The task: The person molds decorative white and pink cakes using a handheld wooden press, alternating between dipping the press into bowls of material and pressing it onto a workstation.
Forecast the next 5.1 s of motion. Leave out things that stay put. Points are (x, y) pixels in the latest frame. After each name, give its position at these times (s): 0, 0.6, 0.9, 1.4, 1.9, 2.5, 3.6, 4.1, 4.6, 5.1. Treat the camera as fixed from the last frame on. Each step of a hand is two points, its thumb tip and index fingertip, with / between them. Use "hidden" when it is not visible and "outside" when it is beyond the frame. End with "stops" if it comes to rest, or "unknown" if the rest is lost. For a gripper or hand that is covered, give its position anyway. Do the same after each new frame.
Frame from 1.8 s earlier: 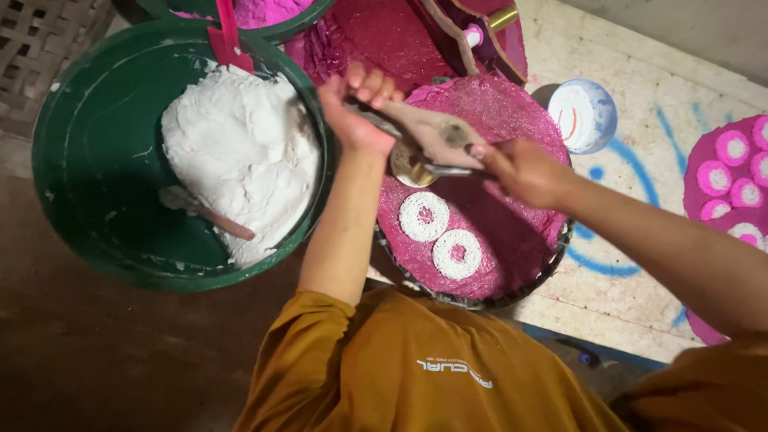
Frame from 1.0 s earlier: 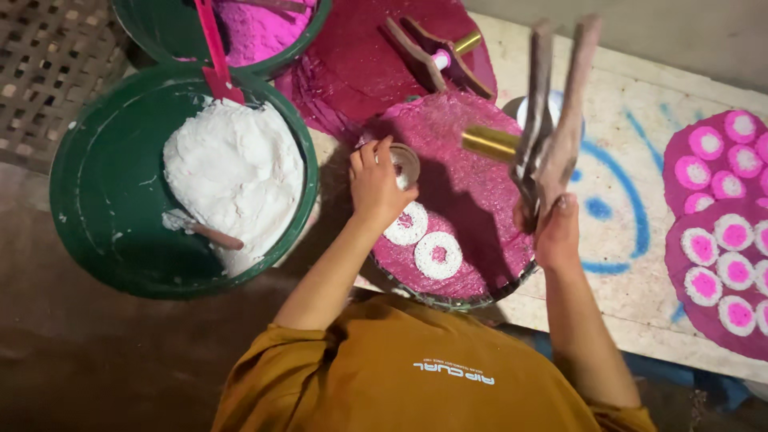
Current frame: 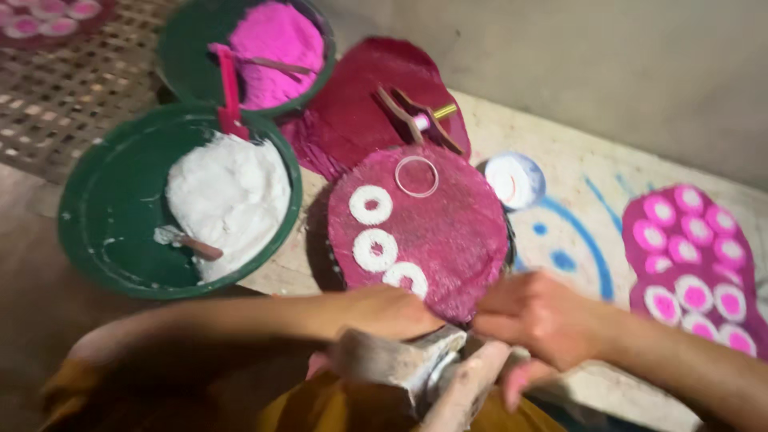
wooden press with brass nozzle: (442, 378) (145, 270) (36, 181) (27, 184) (114, 202) (70, 153) (89, 193) (75, 181) (71, 160) (78, 186)
wooden dough stick: (192, 245) (192, 245) (192, 245) (195, 216) (159, 212) (107, 206) (60, 182) (93, 182) (135, 185) (164, 174)
left hand: (432, 361)/(447, 347) (118, 289)/(168, 279) (76, 199)/(90, 191) (55, 186)/outside (136, 225)/(124, 180) (104, 166)/(58, 124) (121, 215)/(104, 174) (95, 193)/(81, 164) (99, 184)/(87, 160) (79, 218)/(97, 195)
right hand: (504, 392)/(499, 336) (298, 189)/(278, 189) (164, 184)/(148, 155) (220, 208)/(229, 209) (136, 216)/(129, 204) (156, 233)/(147, 206) (113, 191)/(104, 179) (148, 196)/(142, 189) (163, 204)/(169, 190) (187, 186)/(187, 173)

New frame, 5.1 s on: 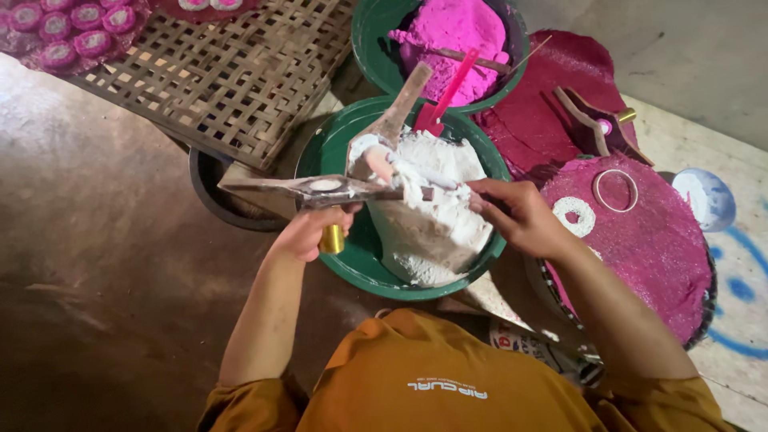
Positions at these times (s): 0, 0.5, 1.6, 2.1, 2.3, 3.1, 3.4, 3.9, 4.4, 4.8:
wooden press with brass nozzle: (342, 186) (312, 186) (673, 300) outside outside outside (681, 267) (659, 226) (632, 221) (615, 208)
thin plastic ring mold: (616, 191) (616, 191) (616, 191) (616, 191) (616, 191) (584, 230) (602, 235) stops
wooden dough stick: (444, 186) (401, 234) (438, 252) stops
round tray with pink mat: (624, 254) (624, 254) (624, 254) (565, 234) (582, 238) (636, 231) stops
left hand: (344, 219)/(353, 195) (317, 223)/(335, 194) (634, 319)/(644, 288) (531, 164)/(529, 156) (520, 200)/(516, 186) (578, 256)/(581, 252) (612, 200)/(634, 186) (576, 154)/(599, 150) (549, 159)/(568, 157) (540, 137)/(559, 141)
right hand: (475, 202)/(465, 187) (442, 243)/(430, 202) (742, 376)/(681, 311) outside/(736, 360) outside/(760, 352) (763, 341)/(719, 295) (749, 310)/(669, 305) (712, 245)/(672, 284) (683, 242)/(670, 281) (654, 235)/(642, 271)

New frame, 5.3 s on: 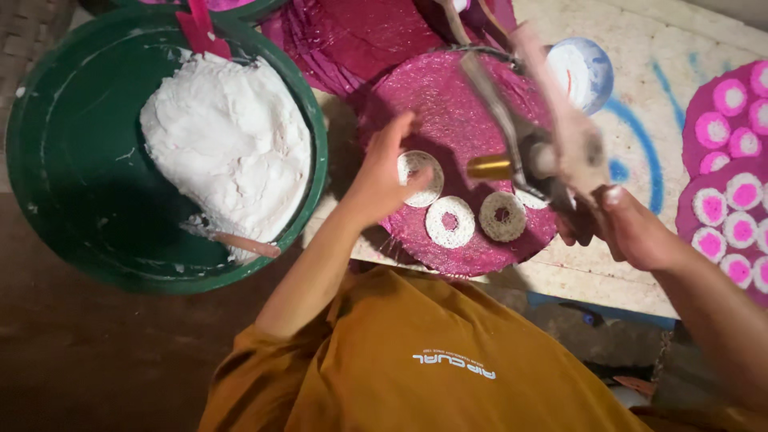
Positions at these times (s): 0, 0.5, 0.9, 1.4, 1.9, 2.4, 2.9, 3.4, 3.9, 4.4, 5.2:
wooden press with brass nozzle: (550, 156) (614, 166) (597, 172) (564, 159) (446, 147) (440, 140) (406, 139) (557, 120) (598, 185) (613, 196) (667, 242)
thin plastic ring mold: (418, 178) (431, 132) (419, 126) (415, 165) (406, 175) (406, 175) (406, 175) (409, 165) (414, 168) (419, 164) (491, 176)
left hand: (426, 165)/(418, 115) (431, 166)/(411, 90) (389, 156)/(375, 104) (408, 194)/(415, 176) (310, 76)/(352, 85) (333, 88)/(353, 99) (299, 78)/(324, 94) (414, 171)/(427, 143) (421, 182)/(436, 151) (420, 198)/(413, 130) (505, 207)/(523, 121)
right hand: (612, 188)/(563, 211) (684, 220)/(574, 214) (663, 225)/(561, 214) (626, 204)/(544, 206) (493, 149)/(496, 200) (480, 150)/(503, 185) (448, 155)/(462, 181) (609, 157)/(561, 187) (634, 231)/(569, 223) (641, 249)/(577, 231) (668, 288)/(610, 277)

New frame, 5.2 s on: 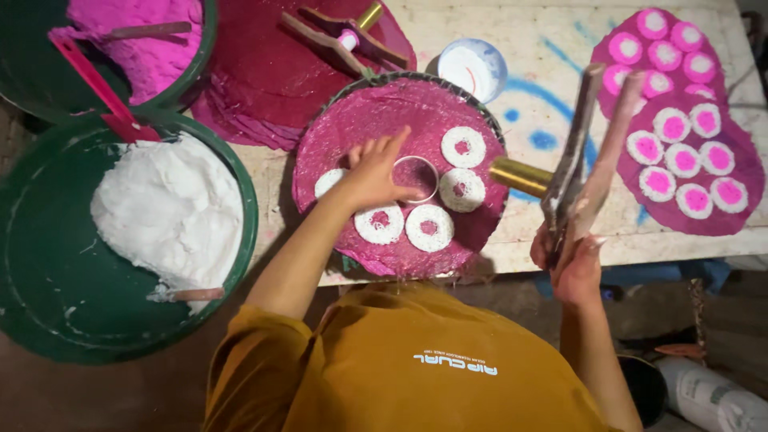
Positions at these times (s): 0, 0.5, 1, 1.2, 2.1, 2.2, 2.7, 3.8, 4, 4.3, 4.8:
wooden press with brass nozzle: (574, 188) (434, 375) (233, 405) (5, 411) outside outside outside (44, 293) (50, 304) (6, 287) outside
wooden dough stick: (188, 295) (188, 295) (188, 295) (178, 291) (128, 273) (134, 268) (196, 304) (43, 297) (63, 311) (20, 285) outside
left hand: (425, 202)/(413, 125) (430, 353)/(462, 335) (213, 386)/(229, 366) outside/(74, 388) outside outside outside (68, 309)/(25, 275) (78, 313)/(35, 276) (39, 305)/outside outside
right hand: (586, 229)/(544, 237) (504, 357)/(490, 295) (323, 415)/(349, 365) (161, 246)/(153, 259) (143, 276)/(145, 266) (134, 277)/(135, 263) (206, 308)/(189, 304) (36, 326)/(10, 310) (33, 334)/(24, 322) outside outside

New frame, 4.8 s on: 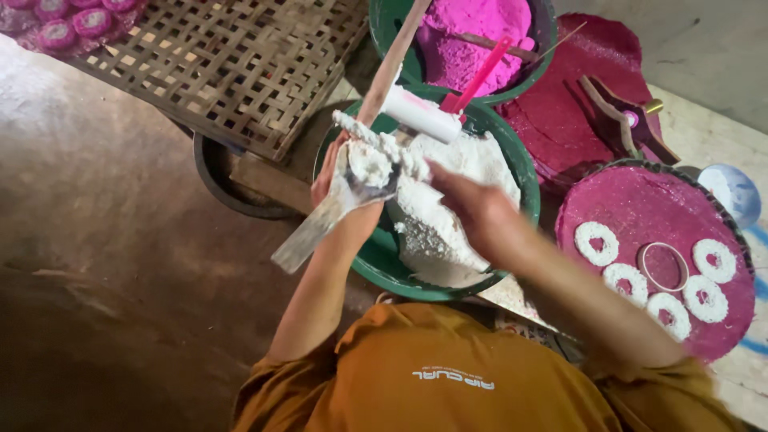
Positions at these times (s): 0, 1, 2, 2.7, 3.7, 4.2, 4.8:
wooden press with brass nozzle: (366, 162) (284, 118) (707, 330) outside outside outside (762, 276)
thin plastic ring mold: (662, 266) (662, 266) (662, 266) (675, 267) (705, 279) stops
wooden dough stick: (390, 146) (418, 207) (476, 256) stops
left hand: (369, 166)/(345, 127) (314, 152)/(312, 139) (674, 326)/(684, 321) (659, 288)/(665, 277) (705, 184)/(729, 181) (700, 184)/(721, 186) (691, 185)/(724, 195)
right hand: (443, 210)/(430, 173) (449, 242)/(439, 207) outside outside outside outside outside

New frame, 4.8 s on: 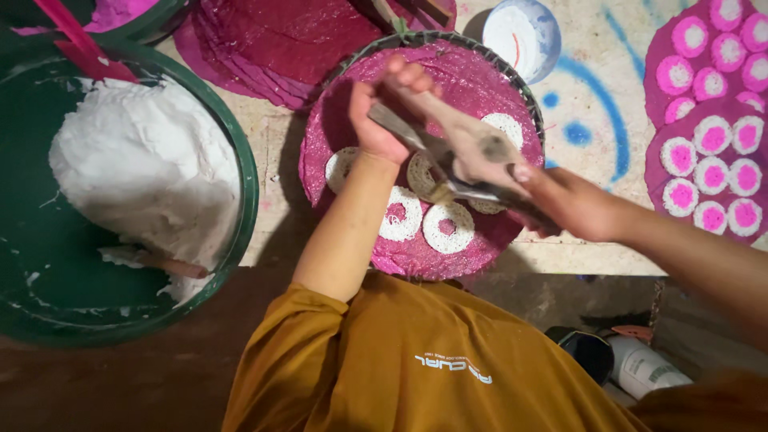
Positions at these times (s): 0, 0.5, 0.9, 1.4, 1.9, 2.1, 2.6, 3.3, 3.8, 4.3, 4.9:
wooden press with brass nozzle: (470, 156) (632, 153) (640, 152) (519, 129) (413, 102) (419, 108) (407, 94) (593, 122) (660, 211) (647, 204) outside
thin plastic ring mold: (432, 175) (435, 169) (401, 122) (399, 133) (399, 133) (399, 133) (399, 133) (402, 135) (446, 96) (435, 123) (435, 123)
left hand: (364, 73)/(403, 73) (428, 203)/(441, 124) (403, 160)/(393, 74) (383, 83)/(405, 46) (286, 28)/(317, 40) (310, 45)/(330, 54) (303, 23)/(321, 35) (408, 168)/(400, 89) (438, 128)/(450, 65) (454, 165)/(462, 81) (389, 394)/(407, 367)
right hand: (524, 169)/(525, 213) (711, 211)/(595, 212) (713, 215)/(589, 210) (583, 156)/(521, 181) (458, 103)/(472, 151) (462, 106)/(477, 150) (450, 108)/(464, 142) (645, 159)/(568, 173) (679, 263)/(608, 242) (657, 258)/(599, 240) outside/(481, 402)

